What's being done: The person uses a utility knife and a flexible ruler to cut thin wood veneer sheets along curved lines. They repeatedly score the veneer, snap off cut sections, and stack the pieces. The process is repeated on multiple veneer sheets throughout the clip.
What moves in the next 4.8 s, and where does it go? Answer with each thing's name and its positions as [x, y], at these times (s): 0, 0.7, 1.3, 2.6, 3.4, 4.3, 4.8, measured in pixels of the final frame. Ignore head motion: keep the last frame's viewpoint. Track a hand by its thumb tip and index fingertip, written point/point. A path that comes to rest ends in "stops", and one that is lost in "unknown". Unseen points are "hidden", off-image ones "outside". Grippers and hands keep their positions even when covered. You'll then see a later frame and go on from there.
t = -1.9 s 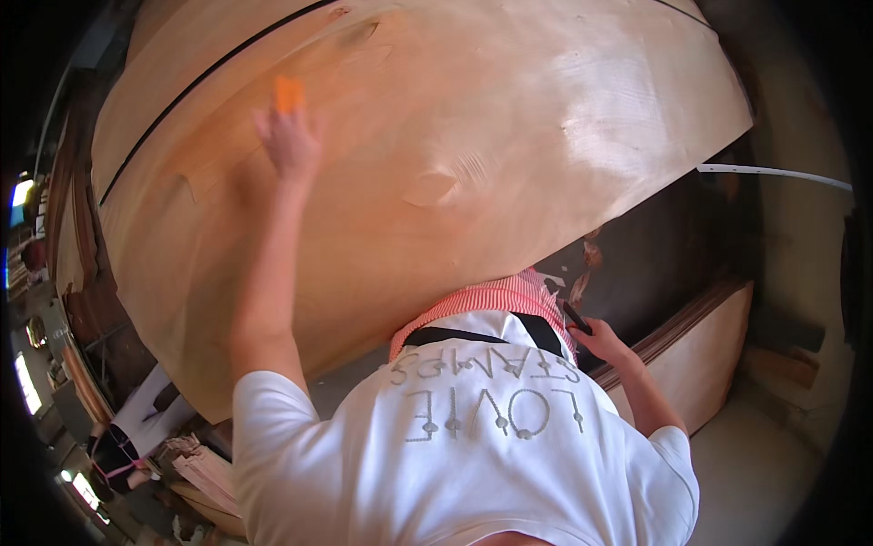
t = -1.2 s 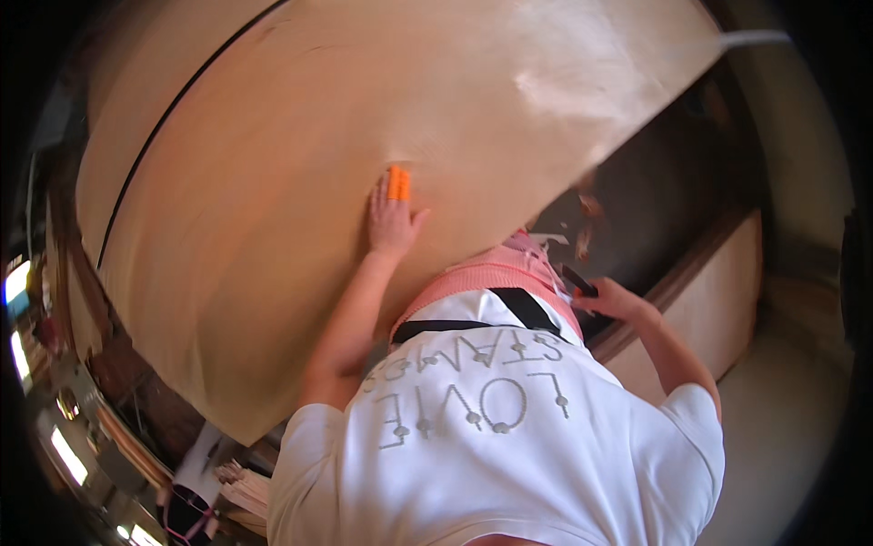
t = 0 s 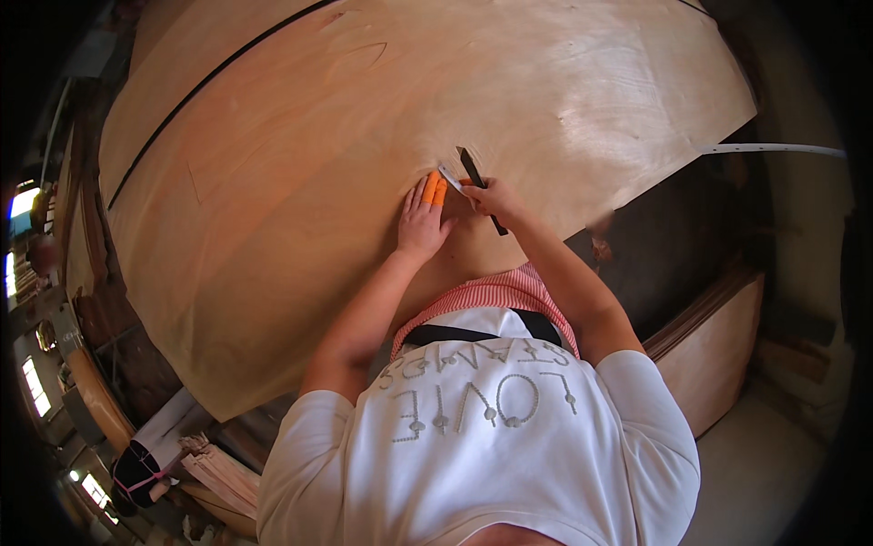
black utility knife: [480, 187] [485, 177] [435, 186] [523, 201] [525, 197] [523, 188] [505, 229]
white tape strip: [450, 179] [472, 183] [407, 188] [418, 195] stops
left hand: [454, 219]/[442, 182] [454, 219]/[452, 184] [421, 225]/[410, 197] [401, 201]/[373, 166] [416, 220]/[380, 185] [328, 315]/[299, 317] [428, 399]/[417, 400]
right hand: [464, 187]/[458, 185] [486, 192]/[490, 189] [416, 192]/[421, 196] [510, 193]/[504, 203] [507, 191]/[506, 200] [520, 199]/[519, 178] [511, 231]/[496, 218]

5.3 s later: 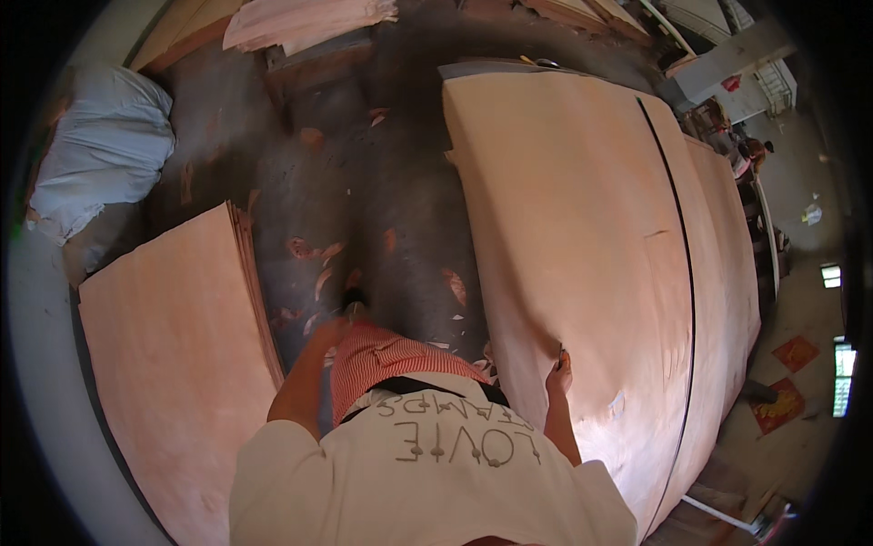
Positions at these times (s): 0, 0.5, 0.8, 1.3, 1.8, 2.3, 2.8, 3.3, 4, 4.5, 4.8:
black utility knife: [561, 356] [526, 240] [501, 172] [524, 120] [512, 123] [506, 114] [561, 119] [567, 110] [567, 119] [539, 109] [536, 111]
long black flexible ruler: [686, 246] [686, 246] [686, 246] [686, 246] [686, 246] [686, 246] [686, 246] [676, 224] [643, 191] [678, 206] [656, 197]
left hand: [349, 330]/[345, 322] [280, 255]/[279, 255] [292, 213]/[290, 216] [335, 90]/[335, 95] [428, 28]/[432, 31] [476, 31]/[476, 36] [603, 83]/[610, 86] [640, 123]/[646, 126] [581, 77]/[577, 75] [605, 91]/[600, 90] [576, 75]/[568, 73]
right hand: [557, 364]/[565, 352] [519, 246]/[529, 237] [503, 181]/[509, 161] [523, 126]/[532, 120] [511, 123]/[527, 125] [506, 117]/[522, 120] [560, 121]/[569, 127] [565, 113]/[578, 121] [567, 121]/[578, 128] [540, 109]/[546, 117] [536, 110]/[543, 120]

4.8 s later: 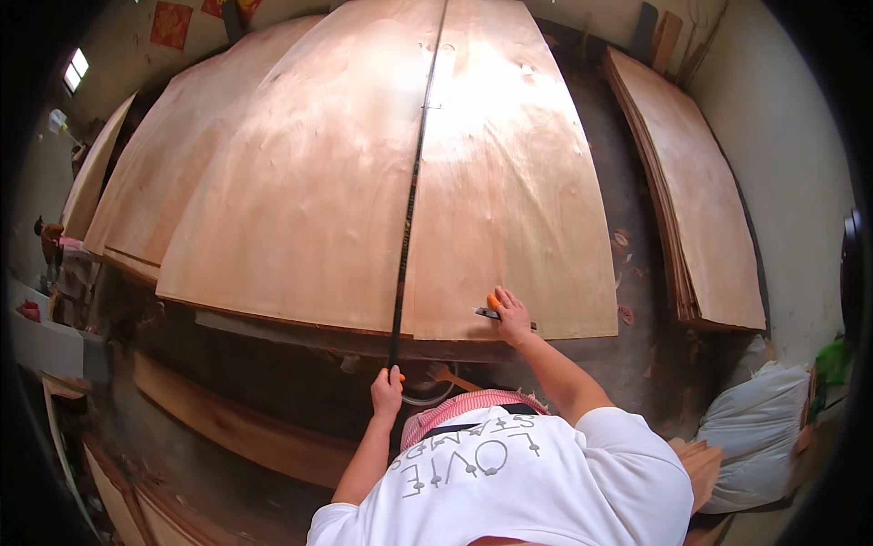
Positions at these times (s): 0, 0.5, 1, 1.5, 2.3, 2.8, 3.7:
black utility knife: [499, 317] [501, 318] [528, 327] [518, 336] [611, 319] [597, 342] [576, 363]
long black flexible ruler: [420, 143] [409, 133] [404, 135] [491, 181] [535, 354] [527, 380] [505, 138]
long narrow wood veneer sheet: [505, 136] [507, 146] [517, 156] [521, 170] [533, 180] [532, 173] [464, 158]
left hand: [396, 367]/[399, 380] [389, 346]/[391, 361] [382, 355]/[382, 368] [520, 376]/[515, 379] [552, 373]/[545, 377] [529, 364]/[529, 370] [425, 354]/[408, 343]
right hand: [502, 317]/[496, 302] [502, 317]/[497, 305] [533, 327]/[525, 311] [524, 335]/[504, 326] [604, 309]/[599, 303] [589, 335]/[583, 327] [580, 370]/[572, 357]

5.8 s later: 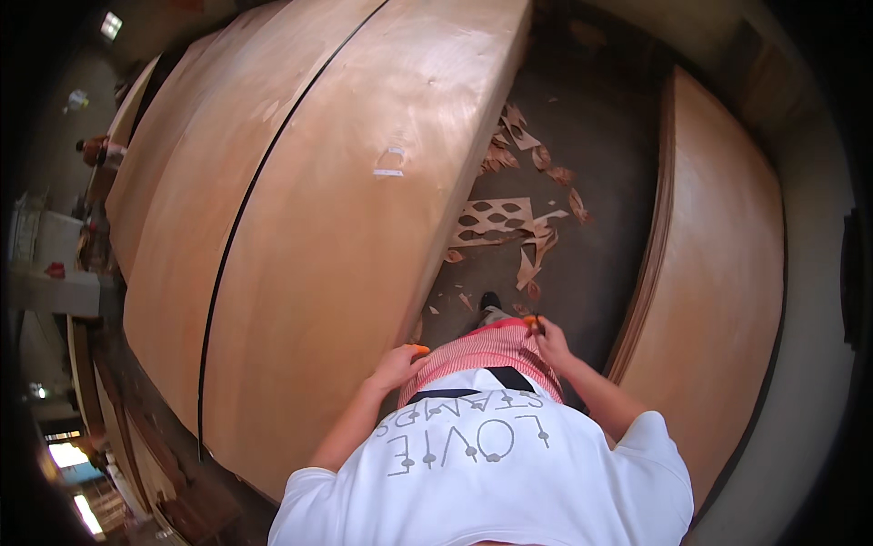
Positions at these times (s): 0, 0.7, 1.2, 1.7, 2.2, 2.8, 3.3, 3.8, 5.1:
black utility knife: [537, 328] outside outside [484, 32] [510, 62] [576, 20] outside outside outside
white perforated tape strip: hidden hidden hidden [465, 27] [493, 83] [563, 22] outside outside outside
left hand: [428, 359]/[426, 350] [425, 354]/[420, 352] [400, 342]/[395, 340] [434, 292]/[429, 288] [489, 99]/[475, 89] [568, 21]/[572, 26] outside outside outside
right hand: [534, 325]/[528, 322] outside outside [467, 19]/[462, 21] [495, 61]/[488, 67] [569, 16]/[565, 19] outside outside outside

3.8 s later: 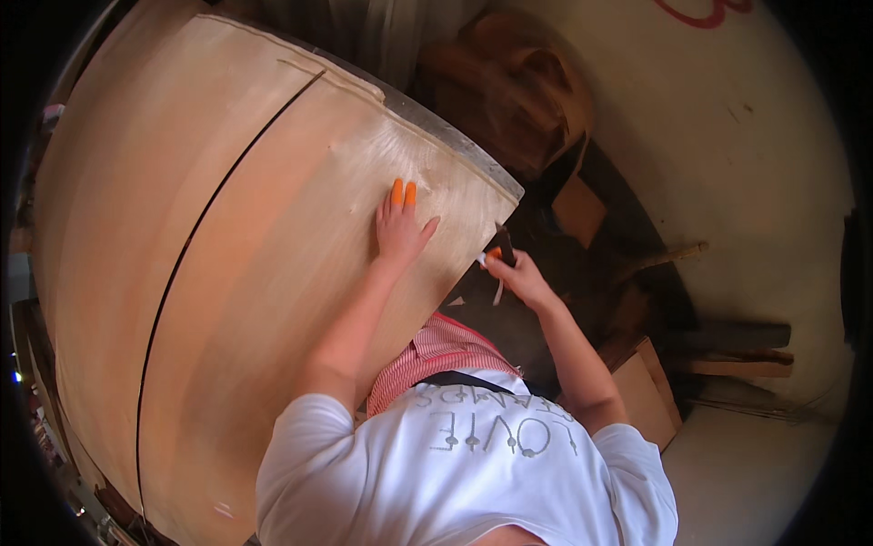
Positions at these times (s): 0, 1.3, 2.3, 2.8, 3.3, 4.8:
black utility knife: [507, 253] [515, 198] [487, 377] [381, 509] [325, 532] outside
white perforated tape strip: [492, 276] [489, 193] [465, 389] [371, 516] [332, 539] outside
left hand: [431, 217]/[411, 184] [399, 184]/[391, 158] [439, 443]/[421, 435] [383, 534]/[371, 532] outside outside
right hand: [488, 262]/[487, 269] [502, 201]/[496, 207] [483, 389]/[471, 387] [378, 513]/[382, 510] [330, 539]/[332, 535] outside

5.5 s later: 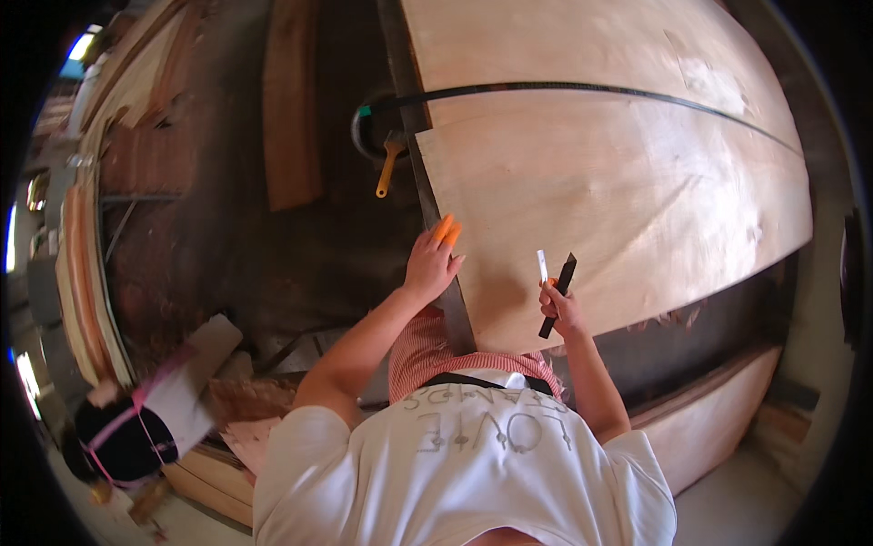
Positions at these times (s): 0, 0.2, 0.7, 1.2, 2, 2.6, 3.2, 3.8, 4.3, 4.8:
black utility knife: [557, 295] [547, 302] [539, 309] [543, 289] [522, 192] [551, 201] [514, 268] [473, 222] [422, 136] [372, 29]
long narrow wood veneer sheet: [648, 212] [638, 205] [630, 178] [642, 166] [636, 130] stops
white perforated tape strip: [543, 266] [530, 277] [522, 280] [529, 262] [506, 167] [531, 195] [515, 241] [472, 191] [421, 113] [357, 26]
left hand: [462, 259]/[457, 228] [462, 256]/[466, 218] [478, 254]/[481, 212] [480, 207]/[488, 177] [485, 187]/[501, 158] [485, 195]/[502, 165] [465, 150]/[479, 123] [379, 152]/[386, 123] [335, 99]/[344, 84] [262, 70]/[264, 68]
right hand: [546, 282]/[543, 285] [539, 287]/[534, 292] [530, 294]/[524, 299] [535, 273]/[529, 271] [508, 175]/[506, 184] [542, 195]/[546, 197] [515, 251]/[510, 254] [473, 209]/[468, 203] [422, 124]/[418, 124] [362, 31]/[359, 36]

